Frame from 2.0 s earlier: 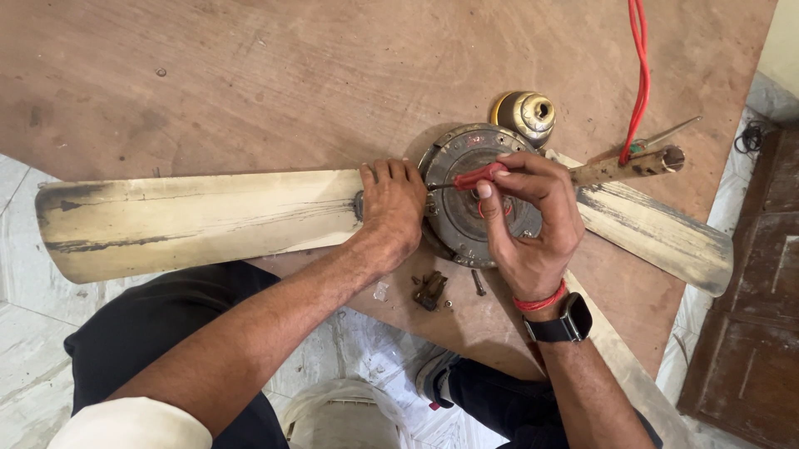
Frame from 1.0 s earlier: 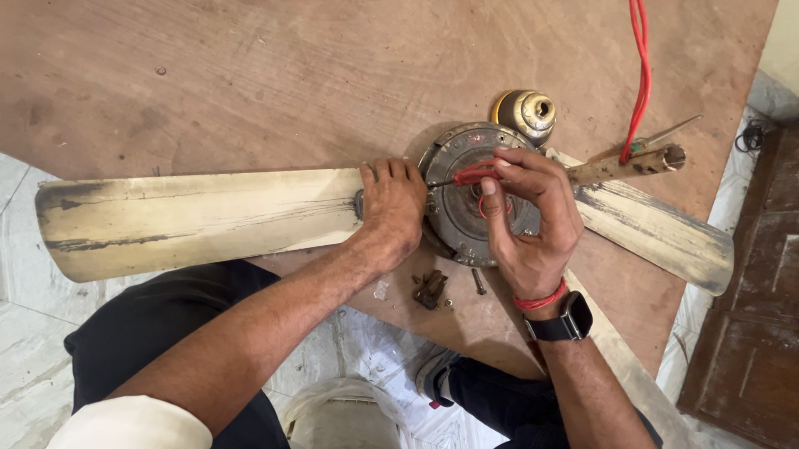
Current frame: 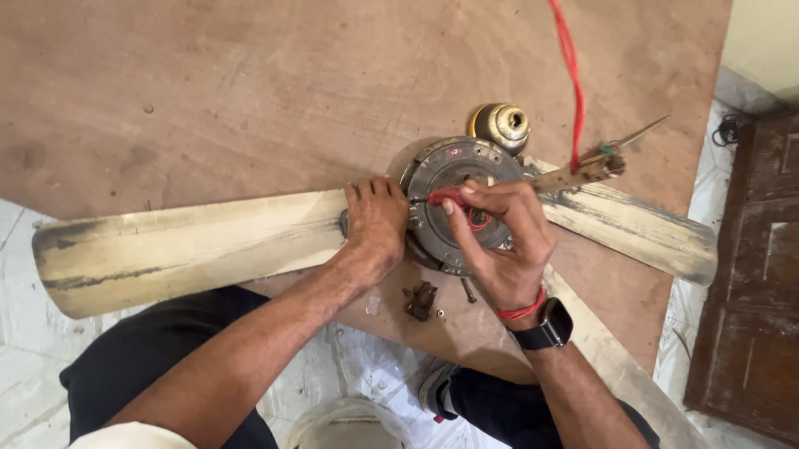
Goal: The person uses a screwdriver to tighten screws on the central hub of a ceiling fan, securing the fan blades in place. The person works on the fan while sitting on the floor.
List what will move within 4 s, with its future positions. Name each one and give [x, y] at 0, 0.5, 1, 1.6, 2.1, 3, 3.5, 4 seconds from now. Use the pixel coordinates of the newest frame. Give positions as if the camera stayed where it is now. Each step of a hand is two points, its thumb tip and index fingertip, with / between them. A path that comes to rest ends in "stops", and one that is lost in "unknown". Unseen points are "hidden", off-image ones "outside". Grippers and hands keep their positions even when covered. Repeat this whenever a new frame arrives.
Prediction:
red-handled screwdriver: [443, 196] [465, 208] [539, 252] [611, 317] [634, 310] [600, 267] [587, 244] [580, 244]
left hand: [384, 242]/[382, 181] [399, 225]/[397, 170] [422, 231]/[415, 169] [442, 244]/[444, 173] [478, 248]/[479, 179] [475, 275]/[470, 246] [447, 292]/[480, 251] [462, 297]/[482, 249]
right hand: [452, 204]/[472, 198] [461, 219]/[478, 208] [561, 247]/[585, 237] [681, 324]/[691, 307] [668, 267]/[650, 253] [605, 252]/[618, 214] [592, 231]/[611, 223] [578, 238]/[594, 227]

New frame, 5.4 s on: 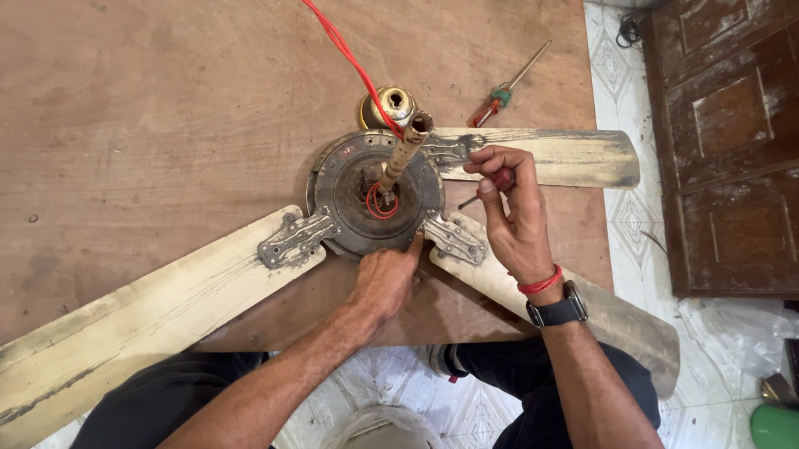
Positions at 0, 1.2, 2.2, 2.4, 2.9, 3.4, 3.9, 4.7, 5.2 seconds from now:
red-handled screwdriver: [492, 186] [493, 198] [472, 183] [469, 181] [528, 204] [530, 228] [533, 251] hidden hidden
gold and brown fan canopy cup: [388, 109] [388, 109] [377, 104] [385, 92] [436, 88] [409, 315] [460, 255] [519, 213] [484, 216]
left hand: [412, 280]/[414, 233] [397, 250]/[388, 233] [367, 231]/[376, 226] [362, 230]/[377, 231] [363, 230]/[373, 225] [363, 227]/[374, 226] [374, 234]/[374, 225] stops
right hand: [480, 181]/[486, 168] [464, 183]/[466, 176] [373, 118]/[407, 94] [385, 99]/[415, 88] [462, 95]/[477, 97] [443, 336]/[438, 271] [494, 279]/[500, 222] [540, 207]/[572, 174] [457, 188]/[460, 162]

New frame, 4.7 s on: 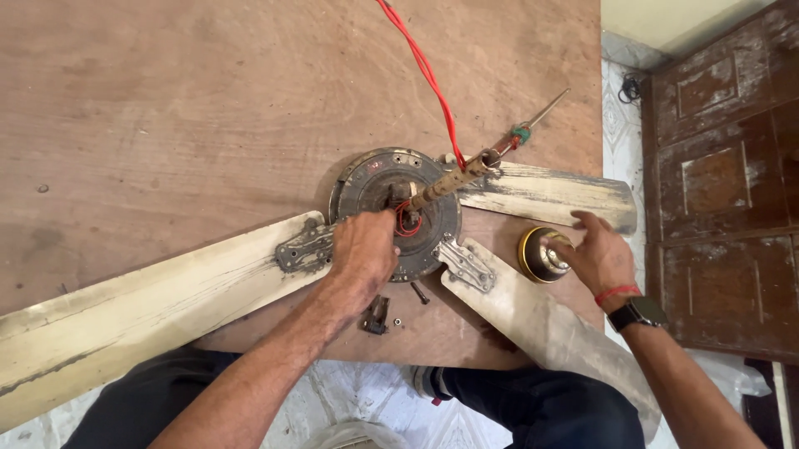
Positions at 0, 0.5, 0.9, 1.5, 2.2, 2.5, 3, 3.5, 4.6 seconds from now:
red-handled screwdriver: hidden hidden [570, 217] [613, 190] [636, 299] [633, 304] [466, 206] [449, 174] [413, 303]
cream fan blade with metal bracket: [547, 195] [551, 196] [558, 196] [591, 173] [624, 216] [621, 197] [438, 51] [413, 50] [414, 63]
left hand: [391, 249]/[385, 235] [392, 249]/[385, 236] [398, 249]/[388, 235] [393, 247]/[390, 236] [378, 238]/[382, 204] [381, 237]/[384, 192] [394, 245]/[385, 182] [399, 246]/[387, 180] [377, 238]/[385, 179]
right hand: [544, 244]/[577, 216] [466, 214]/[471, 189] [461, 205]/[468, 168] [512, 174]/[514, 164] [656, 229]/[635, 227] [653, 229]/[641, 226] [452, 135]/[462, 117] [427, 135]/[430, 113] [395, 307]/[386, 297]

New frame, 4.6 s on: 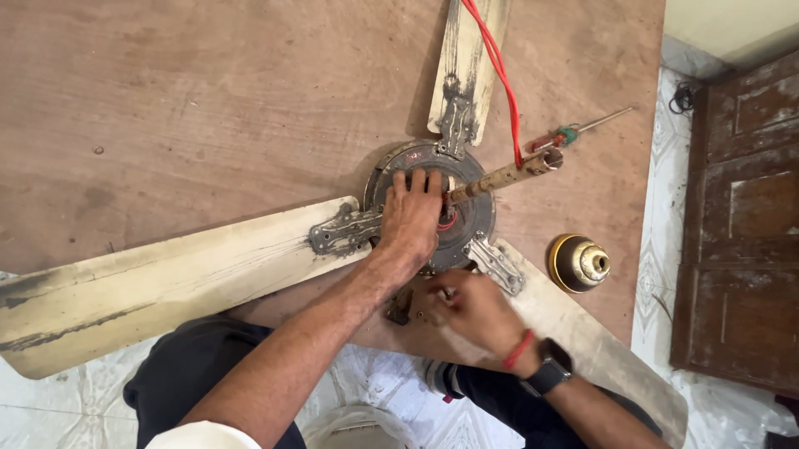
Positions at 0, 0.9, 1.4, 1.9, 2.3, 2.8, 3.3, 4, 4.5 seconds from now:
red-handled screwdriver: [447, 297] [466, 324] [515, 188] [502, 185] [496, 220] [493, 221] [504, 224] [499, 226] [496, 227]
left hand: [417, 229]/[432, 171] [434, 240]/[433, 176] [444, 256]/[440, 176] [453, 253]/[438, 173] [450, 258]/[435, 170] [449, 261]/[435, 172] [451, 256]/[440, 166] [458, 255]/[454, 192] [454, 258]/[439, 169]
right hand: [429, 298]/[421, 288] [377, 311]/[386, 306] [492, 184]/[484, 184] [483, 169]/[481, 164] [471, 145]/[469, 147] [474, 153]/[473, 143] [464, 152]/[469, 151] stops

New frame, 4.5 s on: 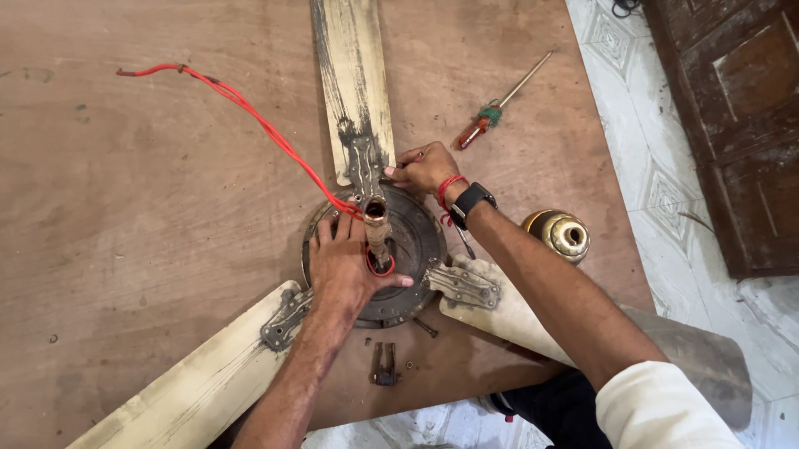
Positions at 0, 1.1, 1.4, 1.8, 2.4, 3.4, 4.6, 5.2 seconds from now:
red-handled screwdriver: [457, 231] [457, 230] [457, 237] [443, 224] [439, 211] [413, 180] stops
left hand: [410, 292]/[362, 210] [407, 290]/[370, 213] [404, 294]/[357, 212] [394, 296]/[350, 209] [410, 293]/[358, 212] [408, 292]/[376, 222] [410, 292]/[378, 216] [408, 291]/[372, 221]
right hand: [388, 171]/[397, 166] [383, 168]/[393, 165] [387, 170]/[394, 166] [373, 199]/[382, 182] [390, 202]/[384, 175] [383, 201]/[388, 164] [384, 202]/[384, 171] [383, 202]/[383, 170]

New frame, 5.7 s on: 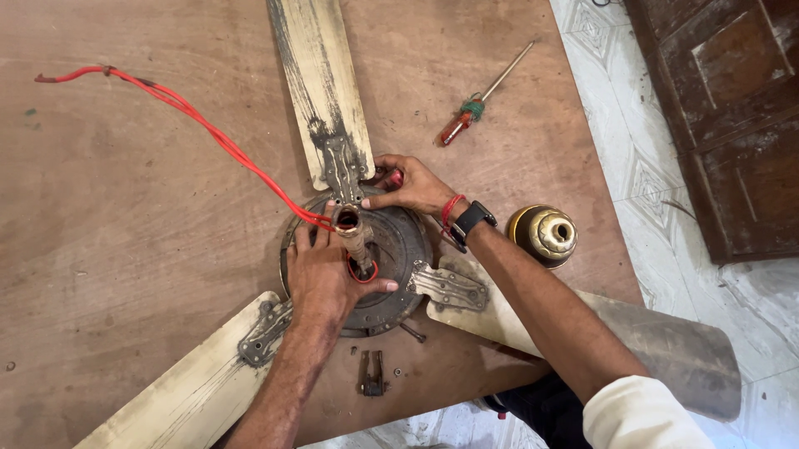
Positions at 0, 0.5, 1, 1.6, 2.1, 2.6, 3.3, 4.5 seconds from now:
red-handled screwdriver: [396, 181] [396, 181] [400, 180] [414, 159] [377, 189] [365, 197] [360, 200] [426, 133]
left hand: [395, 298]/[353, 219] [394, 298]/[356, 207] [395, 295]/[344, 211] [392, 295]/[336, 213] [394, 297]/[340, 216] stops
right hand: [366, 205]/[364, 172] [366, 206]/[365, 174] [370, 203]/[365, 168] [389, 161]/[387, 148] [348, 194]/[341, 179] [340, 207]/[333, 195] [339, 209]/[329, 199] [415, 154]/[398, 109]

